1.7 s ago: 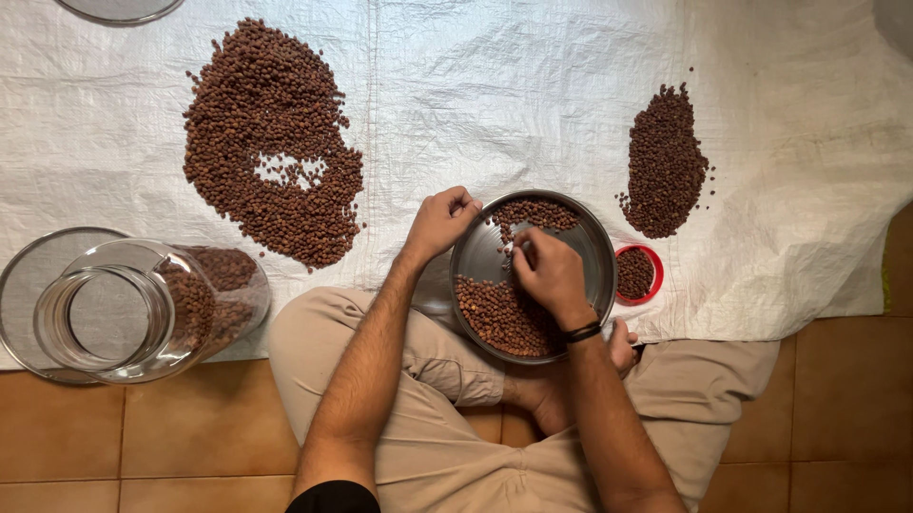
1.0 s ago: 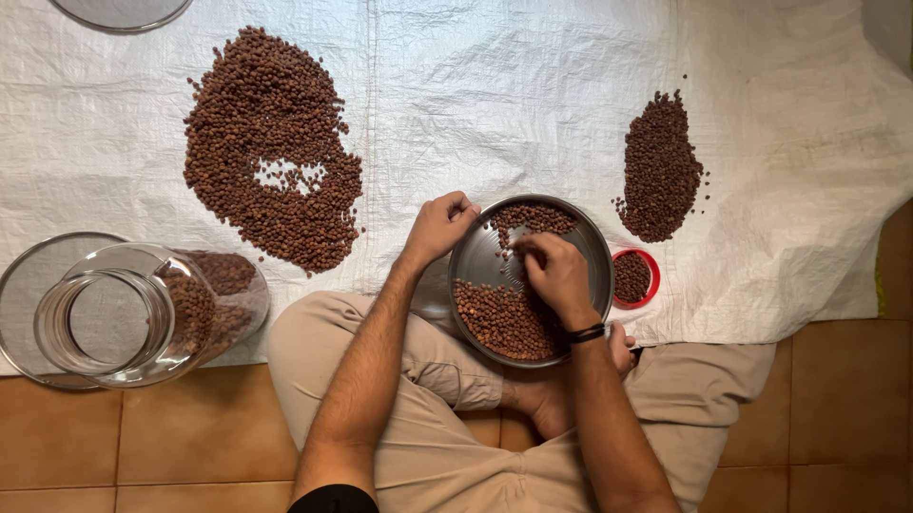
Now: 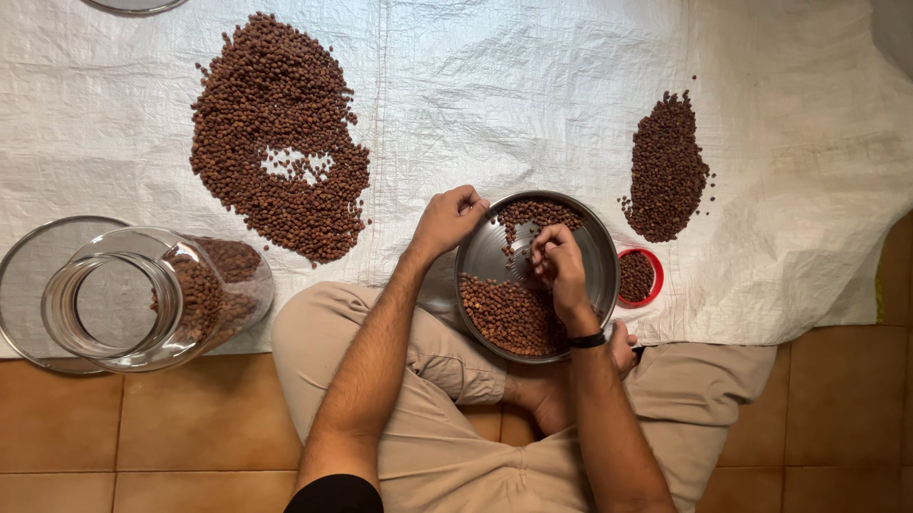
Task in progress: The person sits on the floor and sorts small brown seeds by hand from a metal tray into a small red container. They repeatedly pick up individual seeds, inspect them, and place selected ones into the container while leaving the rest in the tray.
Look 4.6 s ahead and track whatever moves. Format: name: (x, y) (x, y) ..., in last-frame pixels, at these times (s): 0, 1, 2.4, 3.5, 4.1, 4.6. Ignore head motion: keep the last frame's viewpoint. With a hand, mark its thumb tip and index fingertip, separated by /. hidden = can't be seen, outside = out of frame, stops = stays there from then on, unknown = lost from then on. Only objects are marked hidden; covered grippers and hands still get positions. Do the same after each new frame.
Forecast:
left hand: (487, 202)/(474, 215) (480, 188)/(476, 211) (417, 157)/(418, 195) (457, 169)/(449, 198) stops
right hand: (548, 243)/(542, 247) (564, 243)/(559, 238) (541, 251)/(542, 238) (541, 257)/(538, 252) (506, 256)/(504, 252) (544, 230)/(538, 225)

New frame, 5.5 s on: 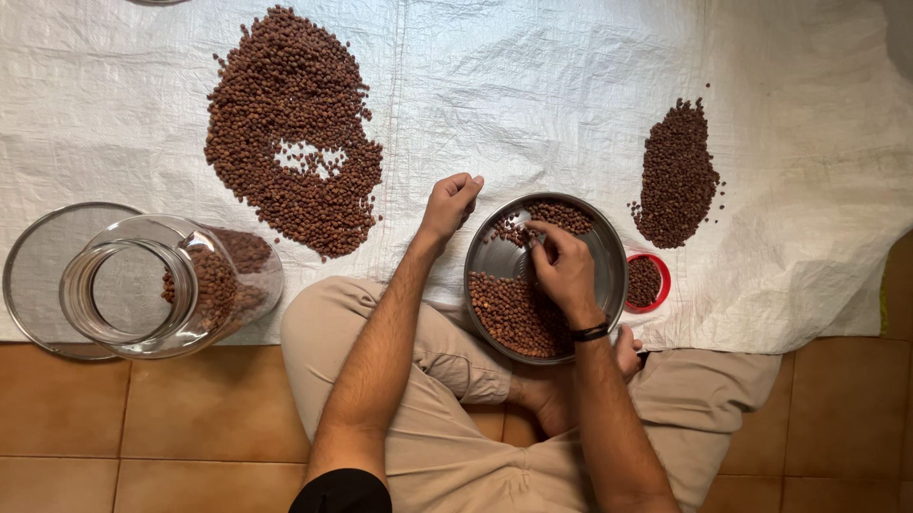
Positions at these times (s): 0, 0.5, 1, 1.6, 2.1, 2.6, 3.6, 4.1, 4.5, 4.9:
right hand: (535, 242)/(529, 223) (509, 229)/(513, 224) (530, 219)/(528, 214) (556, 216)/(557, 215) (540, 238)/(532, 224) (525, 246)/(525, 239) (524, 255)/(525, 250) (501, 238)/(503, 233) (505, 242)/(509, 235) (518, 239)/(515, 238)

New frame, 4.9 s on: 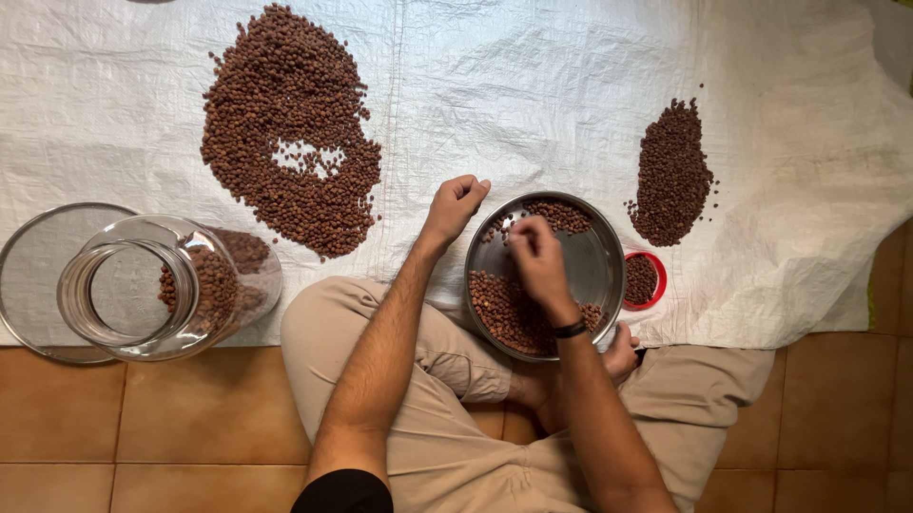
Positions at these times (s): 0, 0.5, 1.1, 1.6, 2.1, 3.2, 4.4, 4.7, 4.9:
right hand: (514, 238)/(511, 237) (553, 244)/(542, 224) (542, 243)/(544, 237) (543, 254)/(547, 246) (539, 256)/(542, 247) (555, 229)/(554, 227) (542, 232)/(548, 224) stops

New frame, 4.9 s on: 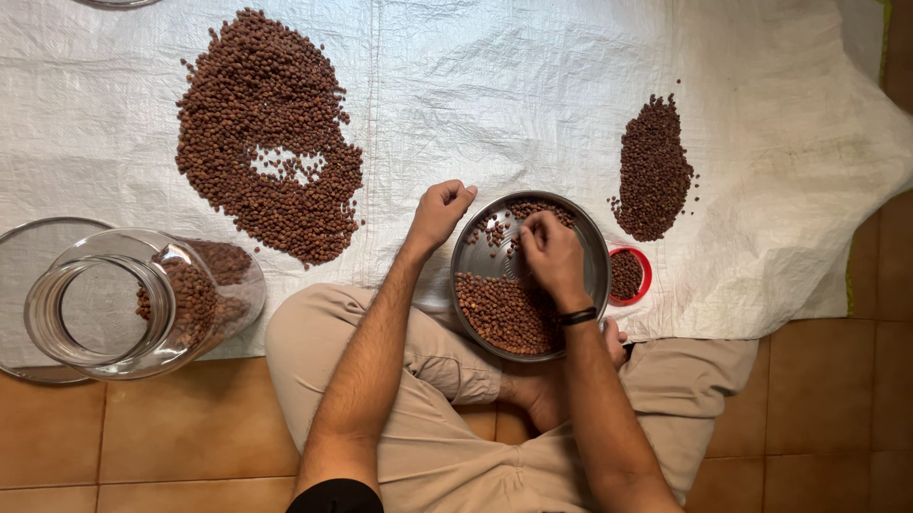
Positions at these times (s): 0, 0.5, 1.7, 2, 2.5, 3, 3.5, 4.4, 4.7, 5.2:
right hand: (529, 228)/(530, 227) (551, 241)/(541, 218) (547, 216)/(541, 216) (534, 221)/(527, 203) (534, 229)/(531, 217) (517, 223)/(519, 221) (515, 218)/(512, 213) (430, 195)/(434, 190) (465, 205)/(452, 191) (528, 254)/(524, 231)

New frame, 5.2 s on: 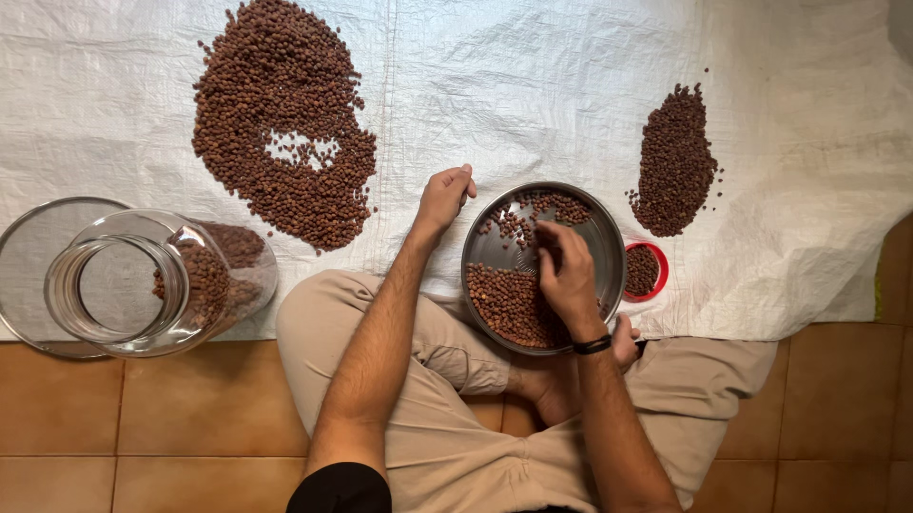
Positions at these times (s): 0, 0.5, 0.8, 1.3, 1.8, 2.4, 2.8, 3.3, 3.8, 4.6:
left hand: (467, 166)/(472, 198) (472, 168)/(472, 198) (472, 164)/(472, 195) (418, 145)/(434, 168) (441, 151)/(451, 176) (454, 157)/(460, 183) (452, 156)/(464, 184) (455, 157)/(464, 184) (441, 151)/(453, 178) (455, 158)/(462, 183)
right hand: (544, 249)/(540, 225) (528, 254)/(524, 221) (533, 246)/(526, 217) (516, 250)/(510, 214) (500, 258)/(482, 226) (506, 242)/(493, 217) (518, 240)/(508, 213) (500, 259)/(477, 232) (574, 240)/(568, 220) (504, 253)/(484, 229)

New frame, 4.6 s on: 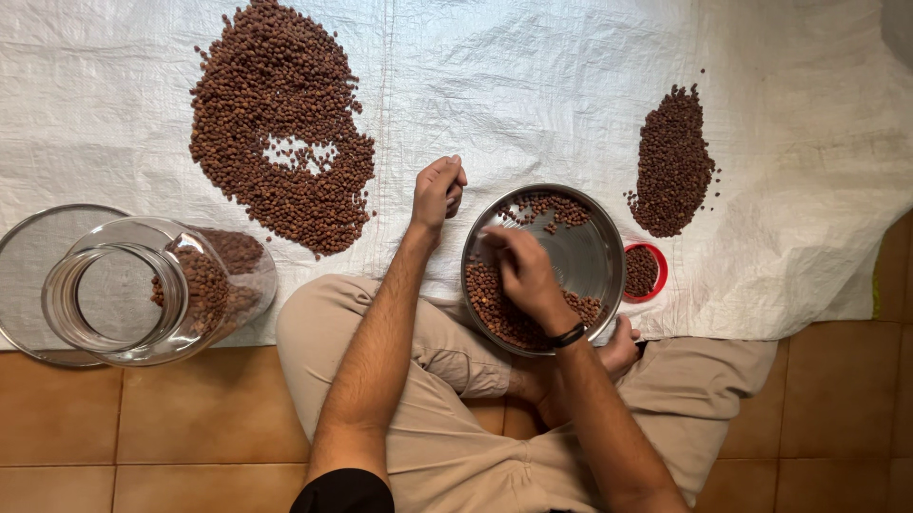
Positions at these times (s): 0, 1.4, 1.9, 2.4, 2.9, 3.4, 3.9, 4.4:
left hand: (454, 159)/(462, 184) (466, 166)/(465, 189) (469, 169)/(466, 192) (470, 168)/(468, 191) (471, 168)/(469, 191) stops
right hand: (504, 255)/(484, 231) (561, 237)/(562, 230) (553, 232)/(558, 231) (551, 228)/(551, 220) (536, 234)/(536, 227) (531, 238)/(534, 233) (525, 239)/(528, 231) (578, 237)/(572, 234)

